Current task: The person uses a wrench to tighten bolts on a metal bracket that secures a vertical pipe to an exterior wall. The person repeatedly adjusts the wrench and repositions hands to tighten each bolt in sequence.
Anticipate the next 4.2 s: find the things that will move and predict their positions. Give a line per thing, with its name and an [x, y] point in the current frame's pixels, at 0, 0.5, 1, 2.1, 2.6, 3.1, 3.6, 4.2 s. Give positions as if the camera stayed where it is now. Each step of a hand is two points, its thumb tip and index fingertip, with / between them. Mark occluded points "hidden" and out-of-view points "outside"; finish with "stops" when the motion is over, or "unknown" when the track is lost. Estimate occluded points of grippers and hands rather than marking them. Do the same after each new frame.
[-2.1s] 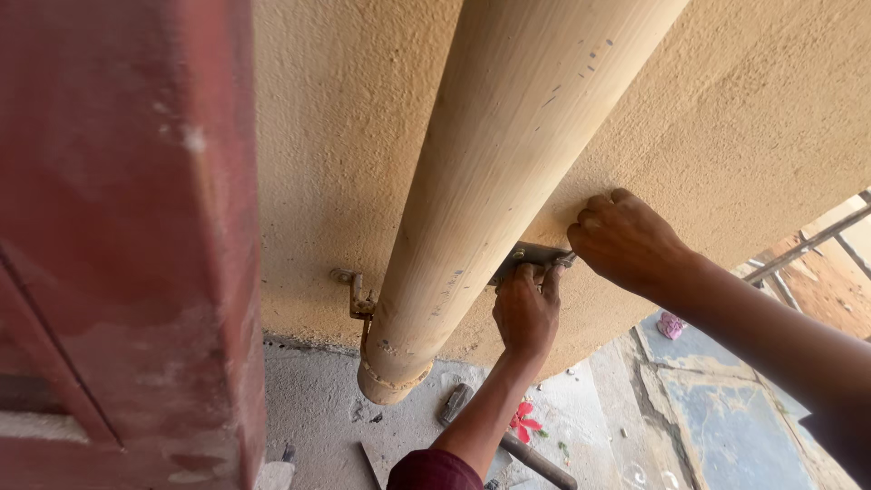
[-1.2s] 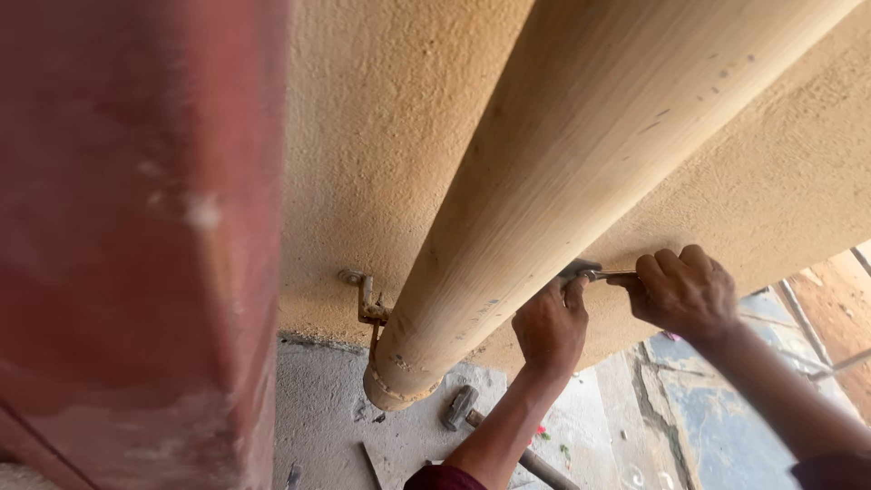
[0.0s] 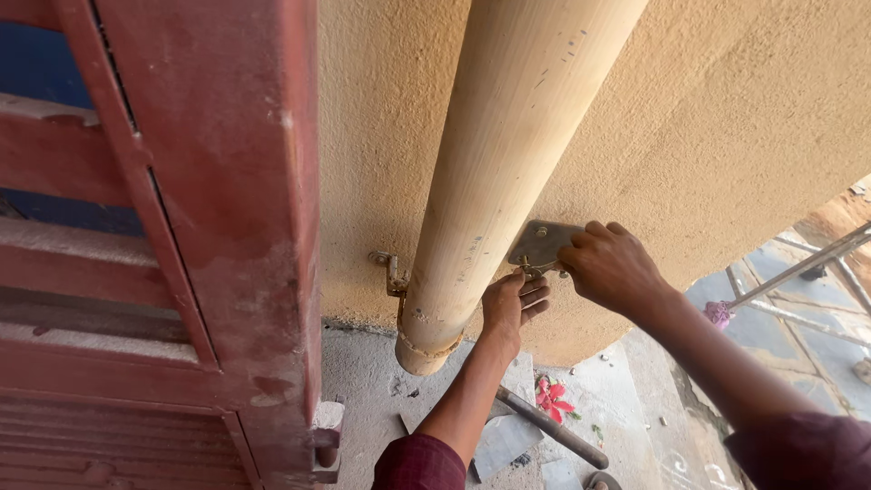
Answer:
steel open-ended wrench: [550, 268] [540, 266] [551, 297] [568, 294] [534, 260] [539, 257] [542, 259] [547, 269]
right hand: [570, 265]/[575, 266] [555, 264]/[557, 258] [561, 295]/[570, 301] [593, 289]/[589, 291] [555, 247]/[545, 247] [553, 251]/[551, 246] [556, 250]/[560, 251] [571, 261]/[570, 264]

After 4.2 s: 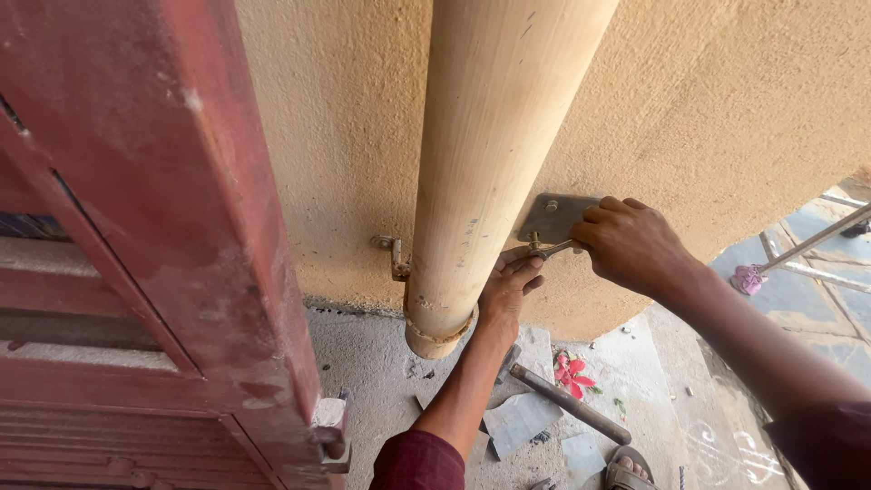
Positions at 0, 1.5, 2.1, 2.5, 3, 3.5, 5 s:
steel open-ended wrench: [559, 248] [609, 259] [559, 244] [542, 239] [539, 241] [568, 256] [560, 236]
left hand: [540, 261]/[533, 251] [533, 251]/[551, 258] [530, 250]/[550, 252] [529, 252]/[548, 250] [531, 252]/[546, 248] [544, 251]/[547, 244] [530, 243]/[545, 248]
right hand: [585, 238]/[584, 241] [633, 279]/[635, 278] [574, 230]/[583, 233] [557, 215]/[555, 216] [537, 220]/[533, 225] [584, 246]/[596, 246] [579, 222]/[581, 226]

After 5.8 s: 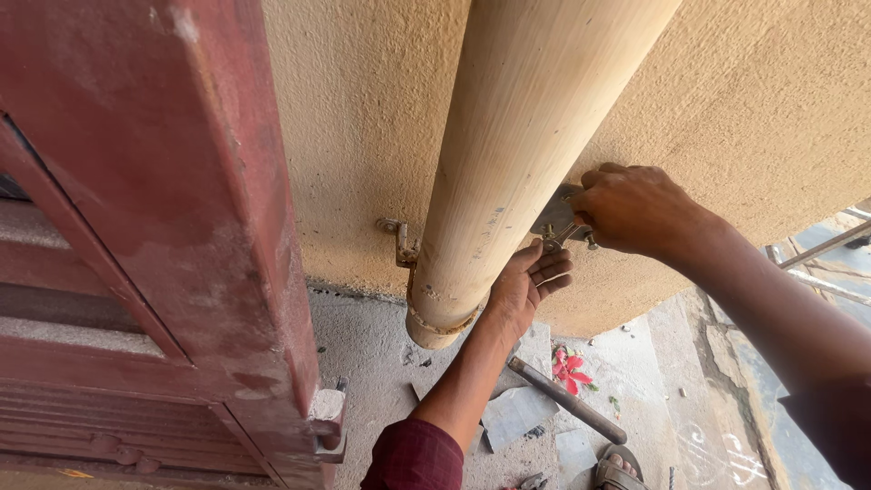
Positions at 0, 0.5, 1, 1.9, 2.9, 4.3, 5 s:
steel open-ended wrench: [565, 234] [569, 273] [563, 326] [576, 240] [542, 253] [573, 234] [524, 330]
left hand: [538, 241]/[556, 249] [546, 239]/[549, 245] [537, 248]/[548, 249] [543, 244]/[563, 248] [556, 254]/[550, 249] [543, 246]/[559, 248] [545, 243]/[544, 256]
right hand: [579, 217]/[583, 214] [570, 278]/[565, 293] [587, 339]/[579, 329] [601, 231]/[593, 230] [529, 309]/[518, 296] [606, 219]/[606, 229] [527, 339]/[513, 346]

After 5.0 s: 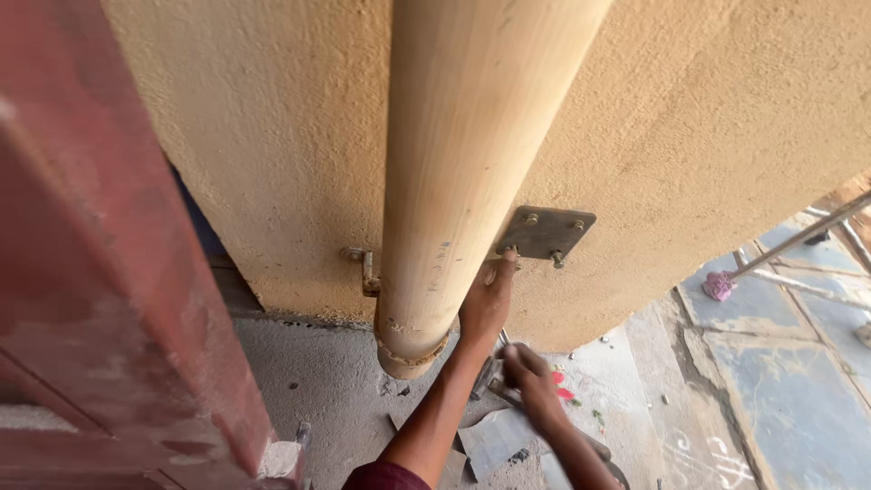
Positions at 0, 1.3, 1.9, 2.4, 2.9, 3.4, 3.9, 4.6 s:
steel open-ended wrench: [505, 339] [548, 258] [527, 331] [550, 253] [555, 262] [551, 323] [553, 253] [544, 246]
left hand: [514, 252]/[515, 264] [510, 261]/[516, 259] [511, 249]/[517, 252] [513, 252]/[534, 259] [512, 255]/[522, 260] [507, 262]/[513, 263] [516, 255]/[536, 260] [515, 259]/[534, 261]
right hand: [509, 348]/[496, 356] [577, 261]/[577, 261] [538, 347]/[533, 339] [570, 240]/[576, 239] [577, 267]/[577, 266] [564, 342]/[560, 334] [577, 242]/[579, 238] [565, 224]/[571, 232]

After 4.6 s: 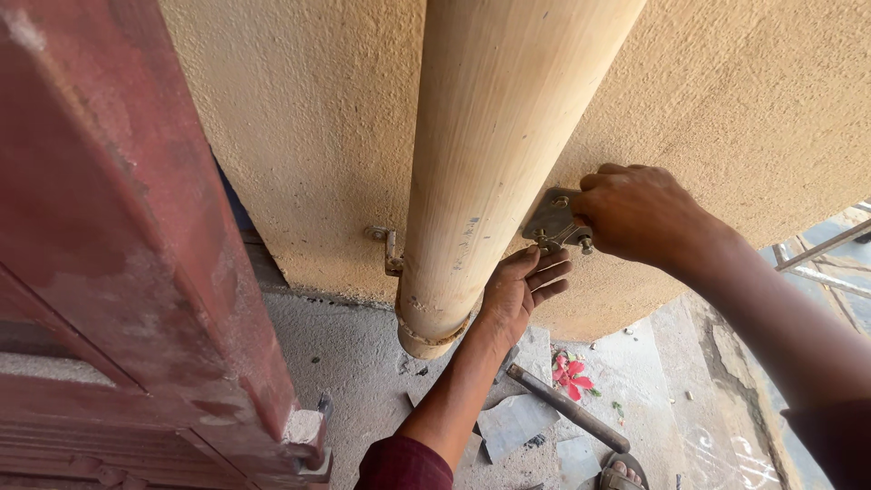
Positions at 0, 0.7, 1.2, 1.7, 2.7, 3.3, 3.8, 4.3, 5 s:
steel open-ended wrench: [565, 234] [536, 295] [584, 275] [559, 237] hidden [590, 285] [570, 239] stops
left hand: [533, 248]/[553, 251] [549, 250]/[545, 259] [532, 247]/[549, 255] [527, 248]/[550, 247] [552, 248]/[552, 255] [537, 239]/[551, 248] [526, 243]/[549, 247] [531, 250]/[549, 245] [539, 256]/[541, 251]
right hand: [588, 212]/[593, 221] [529, 295]/[520, 294] [615, 285]/[611, 282] [588, 221]/[589, 227] [532, 310]/[523, 299] [621, 304]/[620, 297] [593, 225]/[595, 226] [590, 220]/[590, 218] [592, 230]/[596, 224]

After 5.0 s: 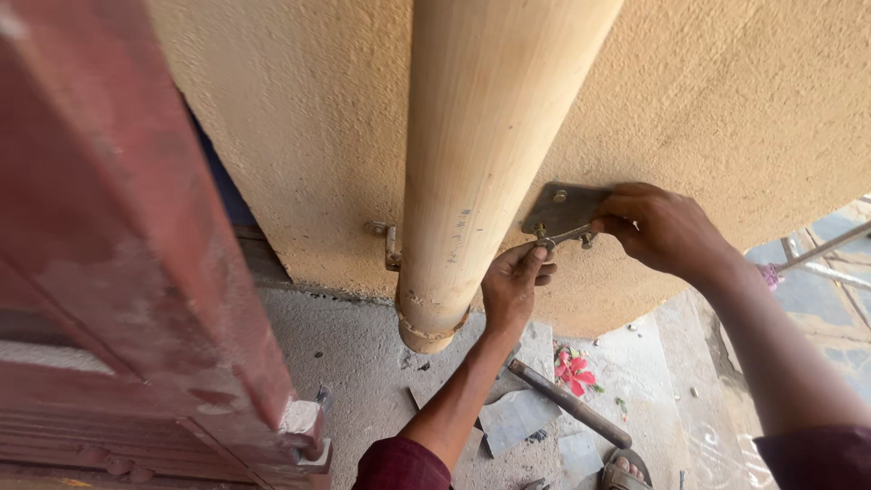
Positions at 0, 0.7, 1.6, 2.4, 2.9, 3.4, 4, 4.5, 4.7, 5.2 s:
steel open-ended wrench: [570, 234] hidden [554, 230] [566, 292] [596, 242] [563, 234] [549, 227] [568, 249] [515, 256] [582, 267]
left hand: [541, 252]/[544, 247] [535, 246]/[533, 234] [522, 236]/[541, 244] [533, 231]/[540, 251] [544, 230]/[552, 241] [529, 241]/[547, 244] [525, 245]/[536, 238] [538, 242]/[536, 238] [546, 251]/[531, 243] [525, 237]/[536, 243]
right hand: [594, 226]/[599, 220] [493, 315]/[491, 301] [580, 217]/[580, 217] [576, 314]/[573, 308] [622, 235]/[624, 233] [593, 215]/[596, 220] [563, 216]/[566, 216] [586, 254]/[592, 254] [497, 307]/[496, 304] [615, 280]/[613, 282]

